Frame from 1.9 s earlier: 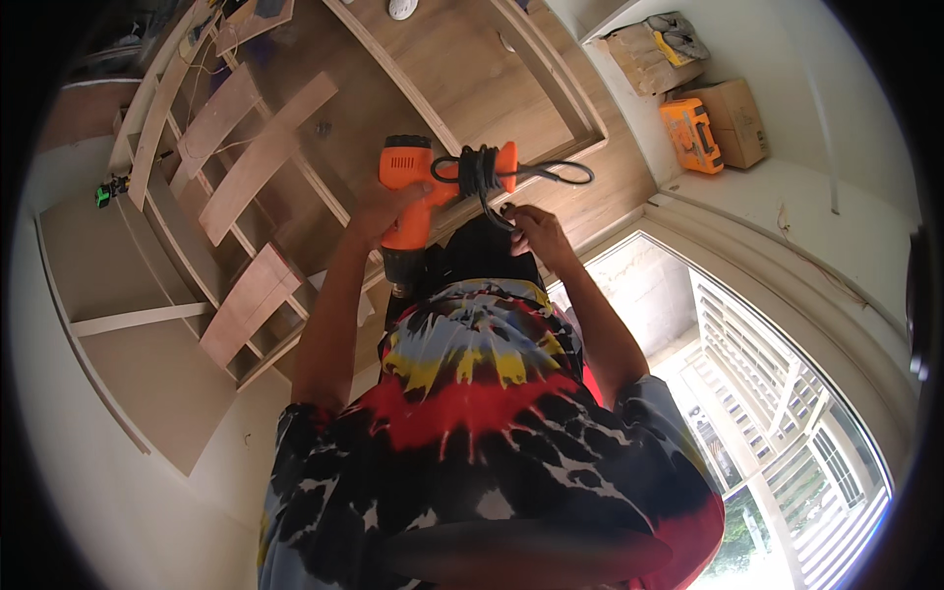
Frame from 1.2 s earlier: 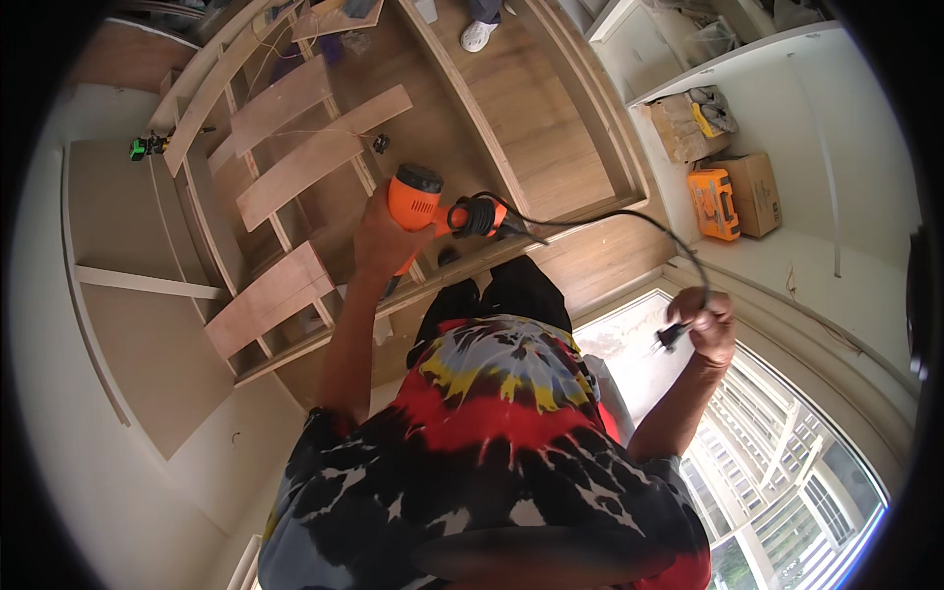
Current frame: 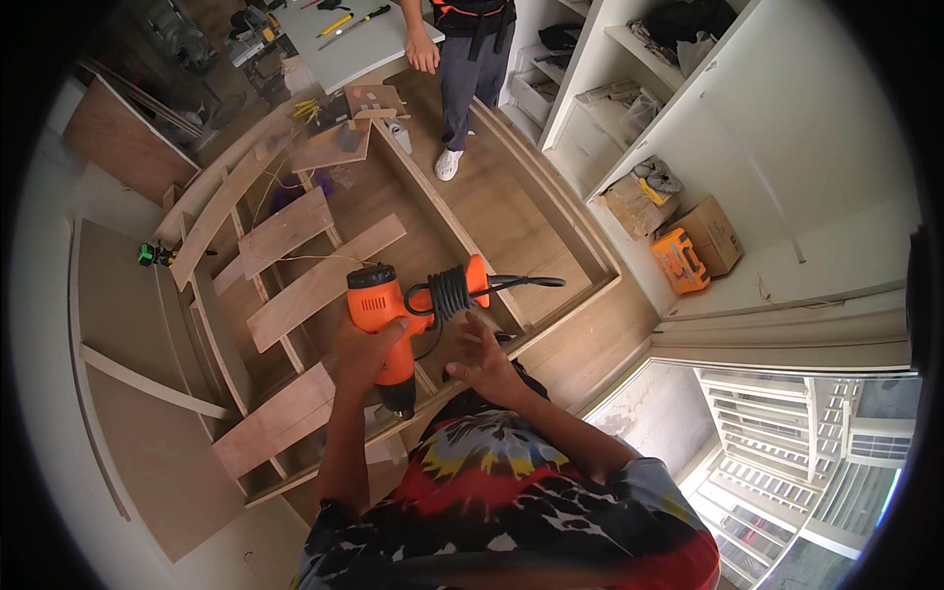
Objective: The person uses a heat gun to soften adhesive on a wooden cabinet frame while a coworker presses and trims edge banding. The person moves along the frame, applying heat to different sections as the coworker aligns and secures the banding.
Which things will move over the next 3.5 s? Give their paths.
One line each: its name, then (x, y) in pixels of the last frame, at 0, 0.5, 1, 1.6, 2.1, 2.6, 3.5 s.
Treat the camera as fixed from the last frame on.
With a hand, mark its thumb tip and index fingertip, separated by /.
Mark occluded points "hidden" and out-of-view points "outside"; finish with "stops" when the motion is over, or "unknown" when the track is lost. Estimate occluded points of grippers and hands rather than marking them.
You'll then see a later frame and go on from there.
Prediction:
orange heat gun with black cord: (385, 322) (382, 342) (373, 352) (381, 357) (418, 341) (495, 369) (422, 343)
left hand: (406, 326)/(383, 304) (408, 358)/(364, 315) (389, 368)/(354, 324) (388, 369)/(372, 322) (438, 341)/(409, 318) (511, 385)/(481, 326) (440, 363)/(416, 308)
right hand: (446, 365)/(453, 333) (522, 321)/(521, 316) (590, 315)/(587, 315) (629, 342)/(635, 346) (498, 387)/(508, 337) (596, 341)/(597, 346) (714, 322)/(709, 331)

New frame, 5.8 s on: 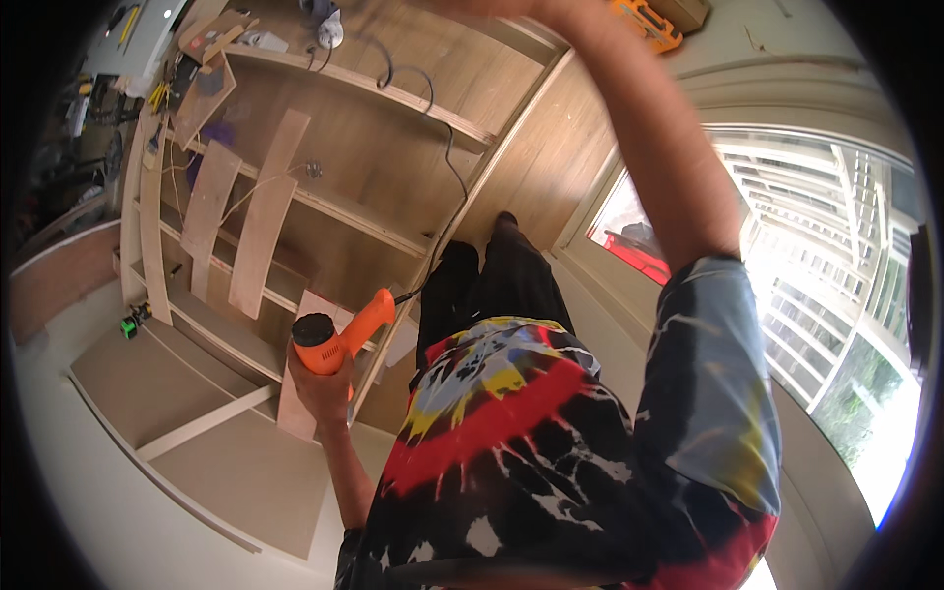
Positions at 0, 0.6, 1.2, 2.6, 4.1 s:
orange heat gun with black cord: (323, 350) (397, 331) (437, 207) (547, 250) (545, 251)
left hand: (347, 354)/(298, 333) (405, 353)/(419, 292) (412, 341)/(390, 303) (454, 315)/(450, 295) (431, 235)/(387, 233)

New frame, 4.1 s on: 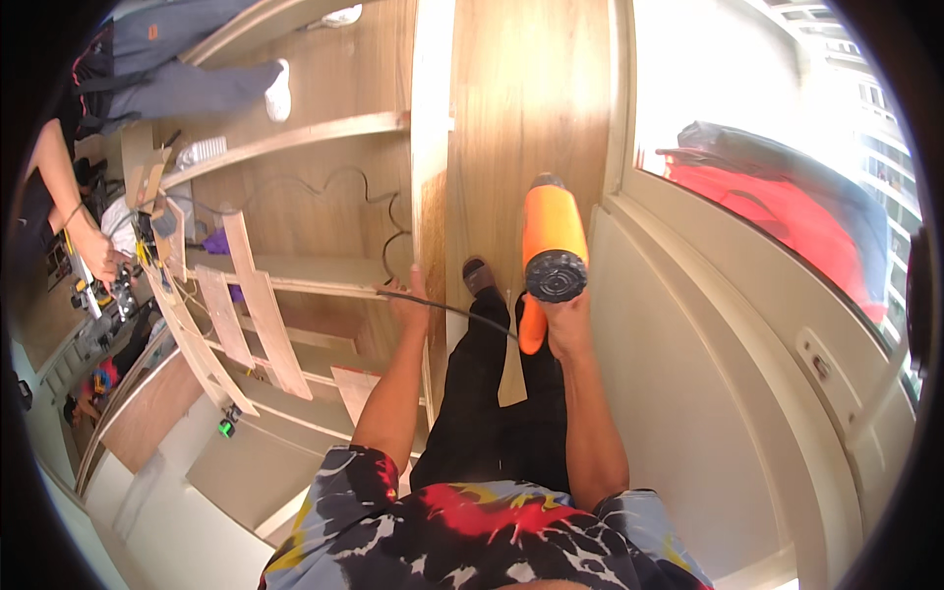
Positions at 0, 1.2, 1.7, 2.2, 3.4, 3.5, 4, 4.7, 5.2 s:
orange heat gun with black cord: (553, 239) (528, 273) (535, 284) (462, 340) (533, 213) (519, 207) (519, 187) (513, 177) (515, 155)
left hand: (416, 267)/(374, 283) (424, 379)/(408, 375) (467, 382)/(456, 371) (457, 332)/(463, 316) (491, 351)/(458, 340) (486, 350)/(456, 343) (481, 350)/(459, 342) (486, 348)/(464, 340) (487, 347)/(465, 338)
right hand: (530, 284)/(542, 264) (521, 318)/(522, 306) (528, 334)/(531, 314) (487, 385)/(508, 338) (541, 235)/(524, 240) (525, 230)/(511, 236) (508, 201)/(507, 209) (500, 194)/(503, 203) (515, 176)/(510, 181)

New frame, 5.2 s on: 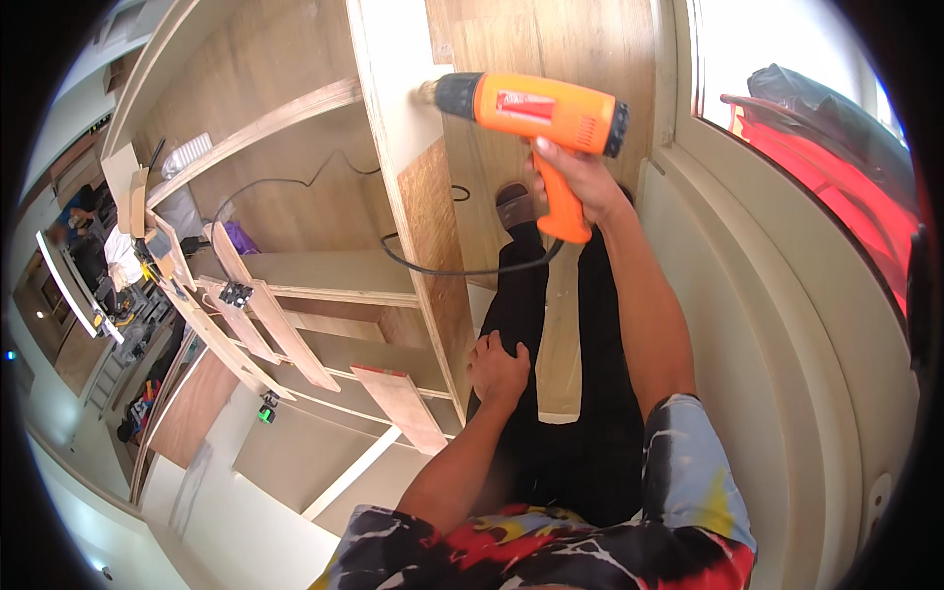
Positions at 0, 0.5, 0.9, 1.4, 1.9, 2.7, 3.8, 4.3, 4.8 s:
orange heat gun with black cord: (534, 111) (535, 78) (532, 146) outside outside outside (537, 105) outside (545, 82)
right hand: (536, 143)/(530, 147) (543, 110)/(527, 112) (539, 177)/(535, 170) outside/(509, 2) outside (533, 11)/(521, 21) (539, 131)/(540, 137) outside (544, 104)/(544, 111)

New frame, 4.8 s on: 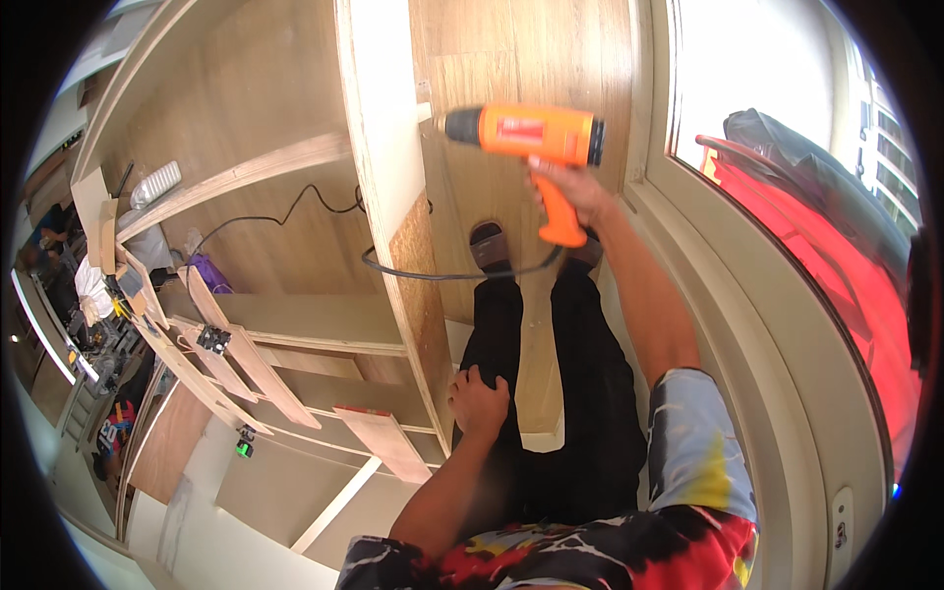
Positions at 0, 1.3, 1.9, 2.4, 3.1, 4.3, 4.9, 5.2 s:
orange heat gun with black cord: (528, 133) (531, 151) outside (522, 120) outside (534, 220) (522, 280) (514, 259)
right hand: (527, 158)/(525, 162) (529, 171)/(529, 172) (508, 24)/(504, 29) (521, 163)/(524, 156) (497, 2)/(491, 8) (530, 263)/(519, 250) (515, 320)/(508, 309) (509, 295)/(502, 286)

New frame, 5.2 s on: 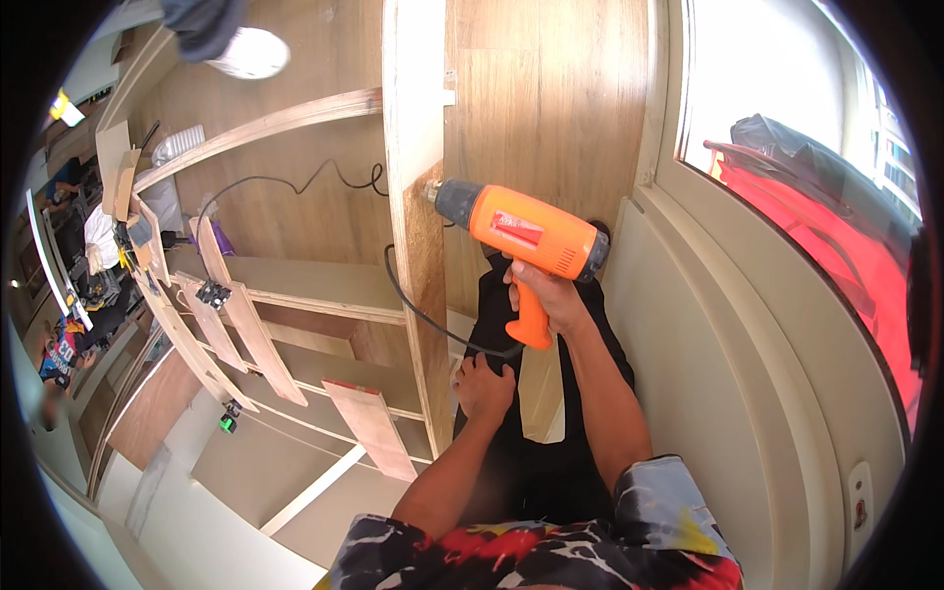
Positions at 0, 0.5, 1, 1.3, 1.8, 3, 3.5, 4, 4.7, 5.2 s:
orange heat gun with black cord: (522, 230) (543, 254) (539, 242) (534, 235) (531, 239) (530, 226) (544, 239) (498, 307) (360, 418) (409, 424)
left hand: (505, 369)/(478, 357) (508, 368)/(482, 359) (510, 370)/(485, 361) (510, 369)/(486, 360) (511, 369)/(486, 358) (509, 372)/(484, 362) (502, 372)/(479, 361) (452, 336)/(466, 323) (383, 447)/(359, 399) (429, 453)/(388, 399)
right hand: (514, 263)/(508, 257) (535, 291)/(527, 281) (534, 283)/(526, 274) (529, 277)/(522, 272) (526, 280)/(520, 275) (525, 261)/(516, 256) (531, 269)/(529, 270) (503, 359)/(519, 315) (484, 237)/(489, 245) (520, 327)/(525, 329)

